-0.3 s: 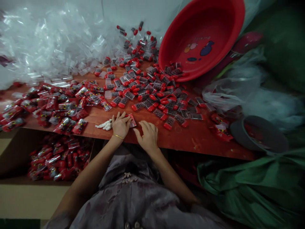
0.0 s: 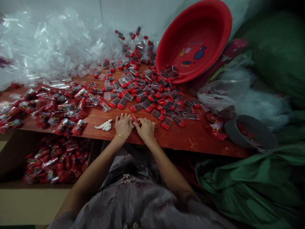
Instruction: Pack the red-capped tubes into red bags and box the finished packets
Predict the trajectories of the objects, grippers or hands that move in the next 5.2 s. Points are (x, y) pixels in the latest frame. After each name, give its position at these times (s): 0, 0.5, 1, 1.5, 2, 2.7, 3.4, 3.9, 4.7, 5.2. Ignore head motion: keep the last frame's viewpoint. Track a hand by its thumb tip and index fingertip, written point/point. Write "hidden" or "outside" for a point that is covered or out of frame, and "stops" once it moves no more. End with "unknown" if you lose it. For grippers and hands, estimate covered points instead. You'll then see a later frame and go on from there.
red printed bag: (133, 119) (133, 113) (143, 109) (148, 111) (143, 118) (137, 119) (136, 120) (137, 120) (142, 119) (144, 116)
red-capped tube: hidden hidden hidden (169, 121) (163, 126) (155, 131) (149, 135) (150, 135) (148, 134) (145, 129)
left hand: (131, 118)/(132, 115) (134, 117)/(135, 119) (134, 117)/(132, 112) (144, 117)/(141, 117) (139, 116)/(137, 119) (136, 118)/(134, 123) (137, 119)/(136, 123) (138, 119)/(136, 122) (143, 123)/(142, 123) (146, 123)/(147, 128)
right hand: (134, 121)/(137, 121) (140, 117)/(138, 117) (148, 113)/(144, 116) (144, 119)/(140, 120) (166, 129)/(164, 121) (154, 137)/(155, 127) (150, 142)/(149, 132) (151, 140)/(147, 134) (154, 133)/(146, 145) (150, 127)/(146, 140)

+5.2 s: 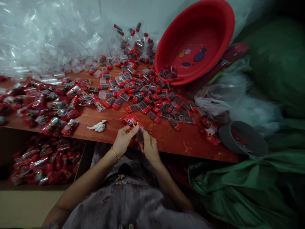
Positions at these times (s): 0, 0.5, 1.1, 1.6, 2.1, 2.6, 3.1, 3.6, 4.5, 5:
red-capped tube: (139, 134) (132, 128) hidden hidden hidden hidden hidden hidden hidden hidden
red printed bag: (125, 120) (125, 120) (125, 120) (125, 120) (132, 117) (132, 123) (135, 125) (138, 132) (135, 125) (131, 125)
red-capped tube: hidden hidden hidden hidden hidden (150, 118) (153, 125) (151, 138) (141, 131) (133, 128)
left hand: (140, 127)/(141, 131) (136, 126)/(137, 131) (96, 108)/(98, 105) (128, 123)/(128, 117) unknown
right hand: (145, 130)/(140, 144) (136, 133)/(135, 141) (150, 120)/(154, 114) (136, 122)/(138, 119) (137, 120)/(135, 123) (153, 122)/(151, 117) (151, 127)/(155, 125) (150, 140)/(149, 137) (143, 133)/(141, 133) (133, 129)/(138, 133)

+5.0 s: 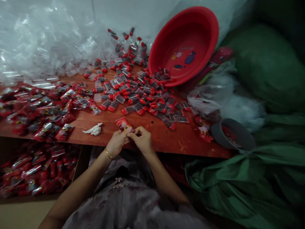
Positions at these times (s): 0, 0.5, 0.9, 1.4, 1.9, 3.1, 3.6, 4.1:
red printed bag: (121, 125) (121, 125) (121, 125) (122, 126) (121, 123) (151, 129) (133, 126) (128, 134)
red-capped tube: hidden (153, 124) (153, 125) (153, 125) (153, 125) (153, 125) (157, 126) (141, 142)
right hand: (129, 131)/(135, 135) (156, 128)/(152, 122) (136, 130)/(136, 127) (131, 123)/(131, 123) (132, 122)/(132, 124) (144, 125)/(142, 132) (154, 128)/(160, 123) (146, 145)/(141, 143)

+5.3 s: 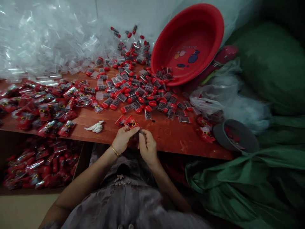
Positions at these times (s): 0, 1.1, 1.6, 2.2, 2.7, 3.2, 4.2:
red-capped tube: (140, 132) (138, 129) (132, 129) hidden hidden hidden hidden
left hand: (141, 128)/(138, 129) (137, 125)/(138, 126) (135, 126)/(137, 126) (82, 104)/(88, 102) (124, 122)/(123, 117) (123, 122)/(121, 114) (131, 119)/(132, 124)
right hand: (141, 134)/(139, 133) (139, 135)/(137, 143) (132, 132)/(133, 141) (147, 126)/(147, 120) (129, 124)/(133, 120) (131, 120)/(131, 119) (134, 121)/(131, 123)

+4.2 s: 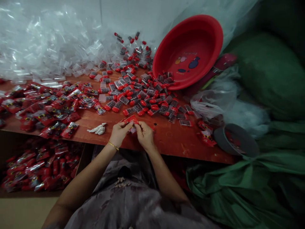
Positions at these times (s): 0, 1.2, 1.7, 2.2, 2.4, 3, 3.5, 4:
red printed bag: (132, 121) (143, 129) (136, 131) (137, 130) (137, 127) (136, 123) (126, 118) (117, 121)
red-capped tube: hidden (152, 135) (147, 142) (143, 138) (142, 135) (140, 130) (137, 128) (132, 130)
left hand: (134, 121)/(134, 127) (134, 124)/(132, 127) (133, 124)/(132, 128) (137, 127)/(135, 128) (141, 131)/(137, 130) (139, 127)/(137, 128) (136, 126)/(137, 129) (137, 127)/(140, 130)
right hand: (137, 124)/(134, 126) (151, 136)/(151, 134) (151, 148)/(146, 139) (146, 144)/(143, 135) (145, 141)/(142, 132) (142, 137)/(140, 135) (137, 135)/(136, 135) (132, 137)/(131, 138)

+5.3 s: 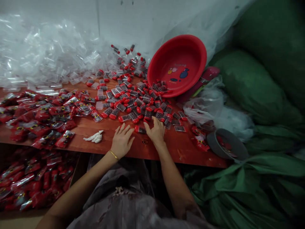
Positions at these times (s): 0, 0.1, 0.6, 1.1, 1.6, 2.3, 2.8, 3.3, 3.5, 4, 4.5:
red printed bag: (120, 131) (120, 131) (120, 131) (120, 131) (120, 131) (120, 131) (119, 134) (123, 130) (127, 128) (139, 125) (140, 124)
red printed bag: hidden hidden hidden hidden hidden hidden hidden hidden (118, 129) (124, 129) (126, 124)
red-capped tube: (148, 118) (148, 118) (152, 129) (150, 144) (152, 140) (154, 136) (156, 140) stops
left hand: (134, 138)/(135, 130) (134, 138)/(134, 131) (143, 134)/(145, 124) (148, 148)/(151, 142) (145, 147)/(149, 142) (125, 134)/(123, 130) (120, 133)/(117, 125) (125, 131)/(125, 131) (128, 131)/(127, 137) (129, 128)/(127, 128) (129, 126)/(127, 119)
right hand: (146, 123)/(151, 117) (143, 121)/(151, 113) (148, 128)/(146, 125) (146, 133)/(144, 130) (140, 134)/(136, 128) (146, 134)/(149, 131) (125, 133)/(127, 134) (128, 131)/(127, 134) (130, 132)/(130, 139) (138, 129)/(136, 136) (138, 130)/(136, 134)

